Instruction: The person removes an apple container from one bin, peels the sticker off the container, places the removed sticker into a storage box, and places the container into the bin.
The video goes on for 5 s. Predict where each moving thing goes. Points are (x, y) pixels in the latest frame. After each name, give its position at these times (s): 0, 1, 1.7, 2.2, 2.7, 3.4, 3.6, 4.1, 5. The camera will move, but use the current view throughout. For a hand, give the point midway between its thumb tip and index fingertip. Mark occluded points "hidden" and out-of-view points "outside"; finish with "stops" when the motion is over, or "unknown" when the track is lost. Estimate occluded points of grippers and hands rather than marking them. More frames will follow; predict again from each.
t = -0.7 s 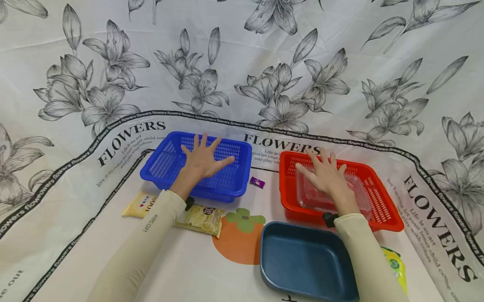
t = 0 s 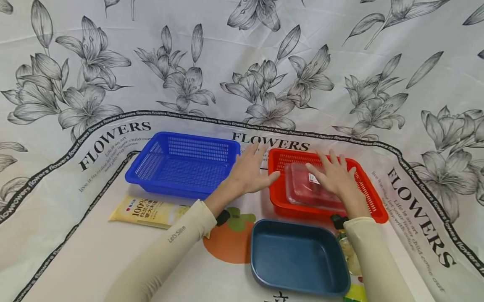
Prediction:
clear plastic container of apples: (316, 187) (316, 187) (322, 185) (323, 186) (325, 184) (328, 178) (328, 170) (272, 176) (189, 263)
white fruit label sticker: (314, 178) (314, 178) (320, 179) (320, 179) (325, 179) (324, 169) (322, 159) (267, 161) (189, 255)
left hand: (279, 157) (304, 183) (305, 184) (307, 185) (312, 183) (307, 173) (302, 164) (240, 169) (154, 261)
right hand: (319, 157) (368, 177) (385, 194) stops

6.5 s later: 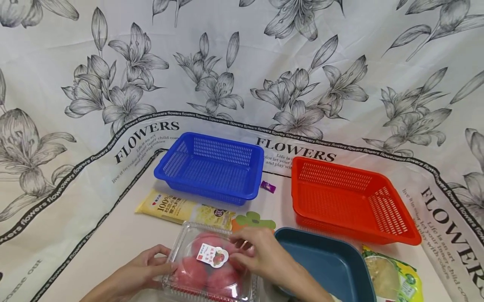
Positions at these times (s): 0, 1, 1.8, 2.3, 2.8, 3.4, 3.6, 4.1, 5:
white fruit label sticker: (213, 256) (211, 256) (207, 252) (283, 252) (317, 261) (315, 273) stops
right hand: (237, 247) (227, 249) (223, 239) (298, 240) (328, 251) (326, 264) stops

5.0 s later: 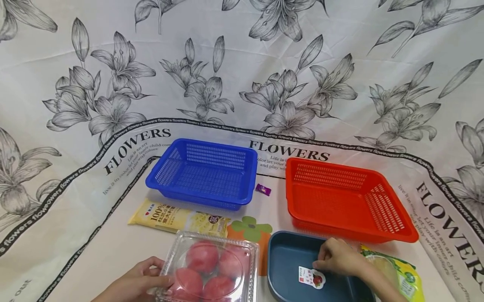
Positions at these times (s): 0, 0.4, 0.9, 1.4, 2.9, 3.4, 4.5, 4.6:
clear plastic container of apples: (209, 270) (211, 270) (212, 271) (212, 271) (209, 272) (194, 255) (210, 161) (211, 163)
left hand: (180, 274) (183, 273) (183, 271) (182, 269) (177, 270) (157, 246) (194, 151) (196, 153)
right hand: (323, 266) (322, 257) (308, 246) (307, 220) (260, 187) stops

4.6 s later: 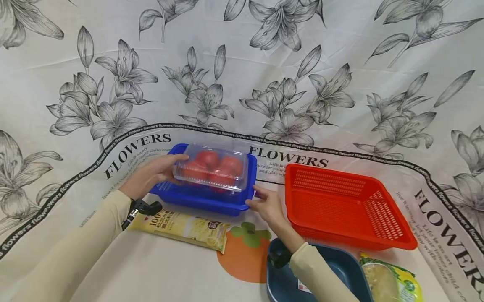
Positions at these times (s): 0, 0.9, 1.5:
clear plastic container of apples: (211, 168) (207, 179) (207, 179)
left hand: (196, 158) (193, 173) (190, 174)

